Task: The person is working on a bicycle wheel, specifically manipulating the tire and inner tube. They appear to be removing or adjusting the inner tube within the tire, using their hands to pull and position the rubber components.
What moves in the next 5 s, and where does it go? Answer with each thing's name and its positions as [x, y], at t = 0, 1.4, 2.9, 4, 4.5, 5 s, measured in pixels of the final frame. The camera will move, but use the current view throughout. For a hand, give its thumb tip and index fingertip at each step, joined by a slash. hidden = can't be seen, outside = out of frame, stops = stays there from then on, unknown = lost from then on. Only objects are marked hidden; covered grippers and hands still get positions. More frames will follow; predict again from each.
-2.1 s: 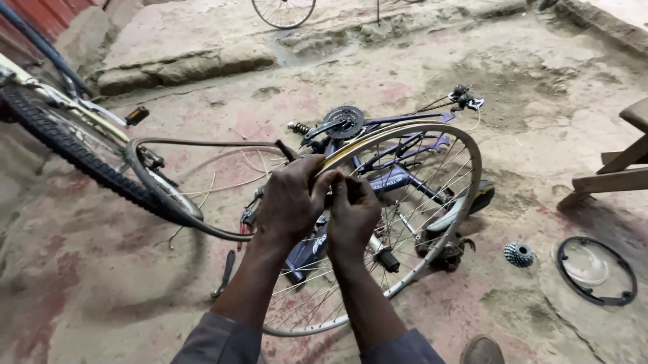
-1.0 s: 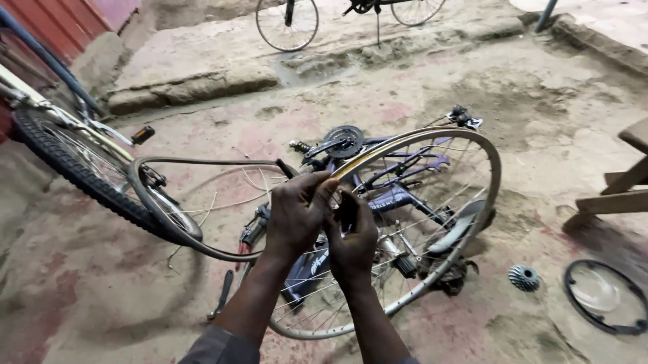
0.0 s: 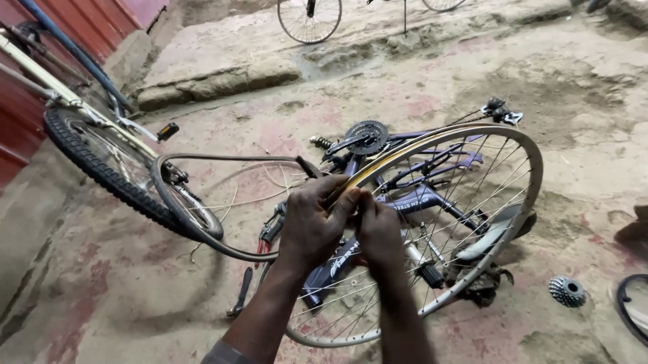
left hand: [358, 192]/[358, 184] [360, 200]/[352, 198] [367, 216]/[363, 192] [365, 218]/[362, 186] [370, 202]/[352, 201] [342, 185]/[349, 176]
right hand: [360, 192]/[344, 224] [346, 215]/[358, 205] [368, 193]/[364, 225] [371, 197]/[372, 228] [356, 209]/[360, 214] [372, 188]/[361, 215]

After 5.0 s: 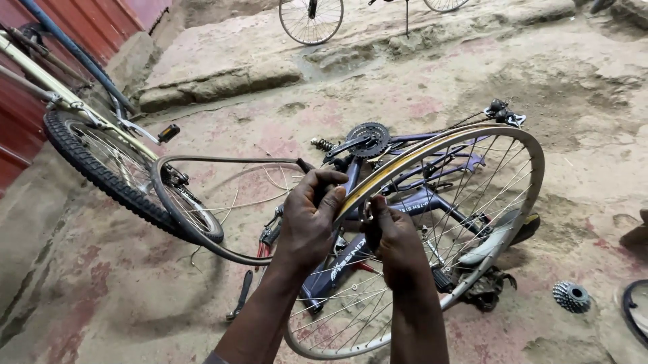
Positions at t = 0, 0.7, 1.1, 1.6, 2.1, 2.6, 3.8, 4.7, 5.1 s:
silver spoked bicycle wheel with yellow rim strip: [411, 241] [407, 241] [409, 241] [407, 243] [409, 241] [404, 243] [412, 238] [404, 247] [401, 254]
left hand: [345, 190]/[352, 181] [374, 206]/[343, 199] [370, 206]/[361, 192] [370, 213]/[356, 203] [356, 196]/[359, 192] [358, 206]/[347, 198] [356, 184]/[359, 200] [354, 180]/[357, 199] [360, 193]/[369, 199]
right hand: [376, 192]/[364, 220] [347, 217]/[358, 213] [376, 213]/[352, 226] [375, 209]/[359, 218] [381, 206]/[355, 230] [356, 215]/[360, 207] [375, 211]/[355, 223] [388, 200]/[360, 226] [375, 198]/[374, 206]

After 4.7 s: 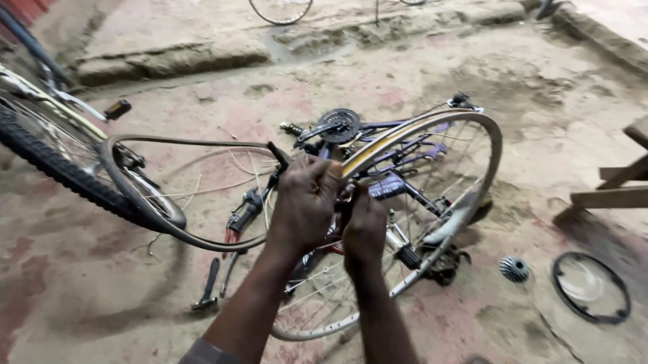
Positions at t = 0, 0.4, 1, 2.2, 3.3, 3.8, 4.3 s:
silver spoked bicycle wheel with yellow rim strip: [383, 227] [380, 236] [377, 239] [381, 234] stops
left hand: [339, 165]/[341, 183] [343, 179]/[350, 185] [337, 182]/[340, 188] [343, 174]/[341, 187] stops
right hand: [367, 187]/[341, 212] [355, 186]/[353, 194] [340, 217]/[351, 192] [346, 203]/[355, 184] [334, 213]/[353, 192] [357, 193]/[343, 195] [339, 207]/[354, 188]

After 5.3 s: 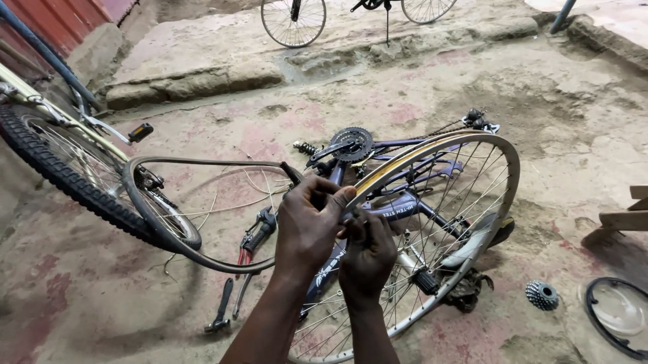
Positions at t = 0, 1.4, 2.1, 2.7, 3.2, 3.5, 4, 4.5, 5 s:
left hand: [352, 188]/[343, 196] [348, 193]/[350, 194] [344, 198]/[351, 197] [348, 197]/[350, 197] [339, 193]/[343, 201] [349, 194]/[347, 207] stops
right hand: [351, 214]/[342, 223] [369, 212]/[356, 208] [342, 226]/[358, 205] [341, 221]/[347, 209] [329, 232]/[356, 207] [350, 217]/[347, 212] [381, 209]/[349, 216] [367, 210]/[368, 201] [325, 230]/[358, 201]

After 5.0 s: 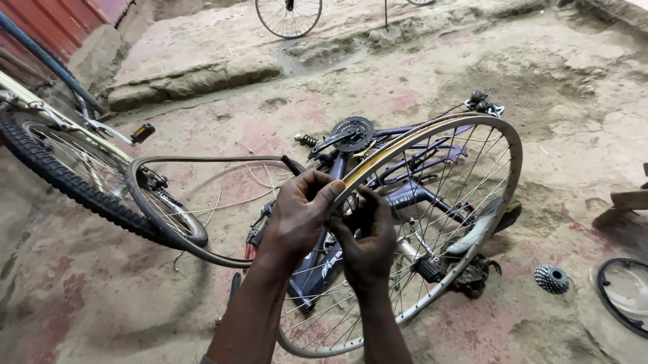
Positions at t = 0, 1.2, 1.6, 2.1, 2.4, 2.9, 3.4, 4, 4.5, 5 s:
small metal spoke wrench: [349, 204] [358, 208] [349, 207] [369, 202] [356, 200] [346, 200] [347, 200] hidden hidden hidden
left hand: [341, 182]/[341, 188] [350, 185]/[347, 190] [347, 186]/[349, 186] [335, 188]/[346, 179] [339, 183]/[337, 199] [335, 187]/[338, 186] [337, 186]/[341, 192] [343, 183]/[352, 187] [345, 184]/[351, 199] [343, 184]/[352, 193]
right hand: [321, 221]/[354, 189] [371, 196]/[368, 198] [353, 204]/[354, 202] [359, 211]/[372, 206] [340, 213]/[358, 189] [337, 211]/[348, 191] [338, 214]/[350, 191] [352, 195]/[334, 206] [367, 195]/[339, 218] [356, 186]/[348, 227]

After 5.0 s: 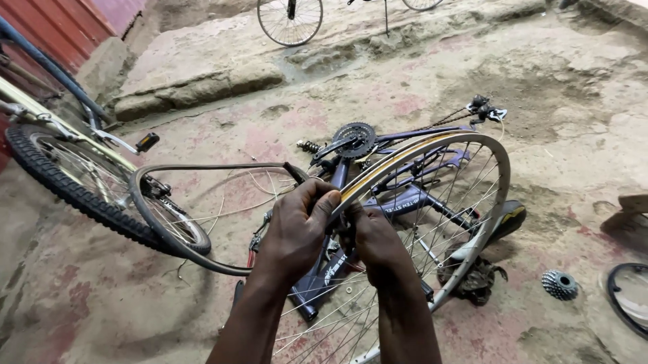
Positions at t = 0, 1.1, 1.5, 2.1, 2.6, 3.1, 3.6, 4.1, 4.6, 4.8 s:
silver spoked bicycle wheel with yellow rim strip: [387, 257] [385, 257] [386, 256] [383, 260] [376, 262] stops
left hand: [337, 195]/[346, 204] [343, 192]/[346, 199] [347, 199]/[346, 207] [354, 214]/[337, 210] [361, 231]/[350, 183] [354, 225]/[350, 191] [352, 202]/[350, 203] [358, 222]/[347, 204] [364, 228]/[354, 201] [359, 218]/[338, 218]
right hand: [352, 196]/[344, 237] [348, 217]/[338, 229] [355, 199]/[342, 229] [341, 215]/[337, 235] [344, 218]/[337, 235] [356, 229]/[346, 215] [353, 211]/[333, 243] [341, 227]/[342, 233] [345, 221]/[338, 234] [362, 228]/[336, 230]

